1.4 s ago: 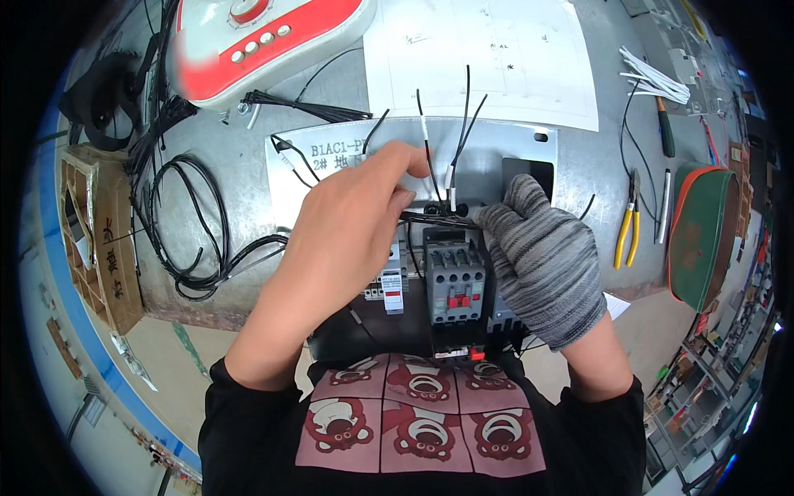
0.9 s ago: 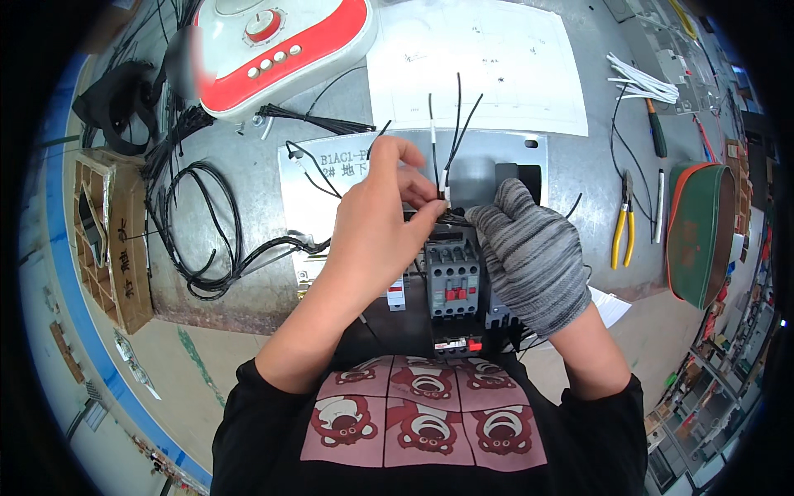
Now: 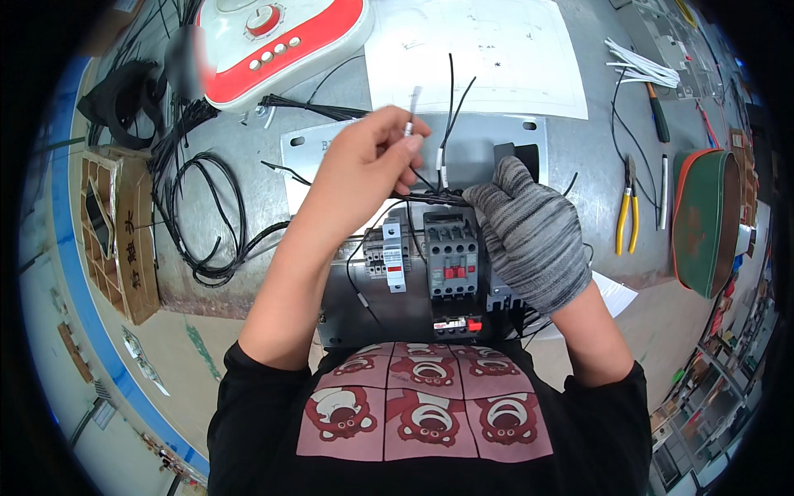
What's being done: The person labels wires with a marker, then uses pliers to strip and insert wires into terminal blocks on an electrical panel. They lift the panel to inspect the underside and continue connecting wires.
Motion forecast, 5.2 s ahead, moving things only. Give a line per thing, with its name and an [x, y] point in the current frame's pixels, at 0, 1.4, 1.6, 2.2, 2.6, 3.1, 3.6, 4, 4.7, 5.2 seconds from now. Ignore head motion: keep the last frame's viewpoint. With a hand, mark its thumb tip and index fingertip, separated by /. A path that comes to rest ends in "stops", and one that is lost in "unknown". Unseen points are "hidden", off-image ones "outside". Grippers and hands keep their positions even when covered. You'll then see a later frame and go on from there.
left hand: [421, 137]/[422, 140] [440, 153]/[428, 162] [430, 150]/[420, 159] [414, 161]/[420, 149] [415, 171]/[412, 151] [431, 178]/[411, 144] [429, 199]/[427, 163] [428, 195]/[424, 156] [415, 193]/[413, 155] [422, 191]/[419, 146]

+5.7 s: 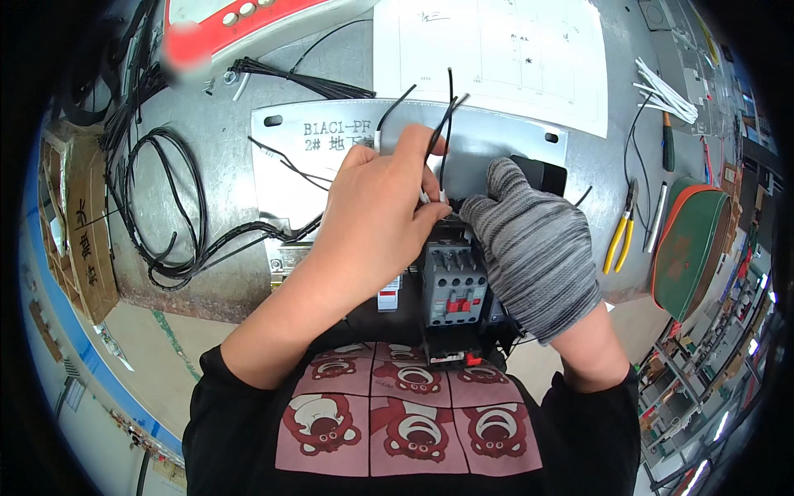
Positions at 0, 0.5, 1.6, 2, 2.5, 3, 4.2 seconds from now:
black wire harness with white labels: [439, 217] [439, 215] [442, 224] [417, 270] [406, 296] [418, 299] [416, 317]
left hand: [433, 210]/[442, 156] [424, 208]/[445, 145] [419, 207]/[426, 124] [430, 333]/[454, 310] [440, 312]/[448, 314] [437, 310]/[444, 316] [429, 304]/[433, 308]
right hand: [494, 228]/[481, 207] [501, 222]/[488, 202] [516, 229]/[503, 209] [508, 304]/[498, 270] [485, 331]/[483, 306] [508, 319]/[506, 293] [577, 344]/[583, 336]

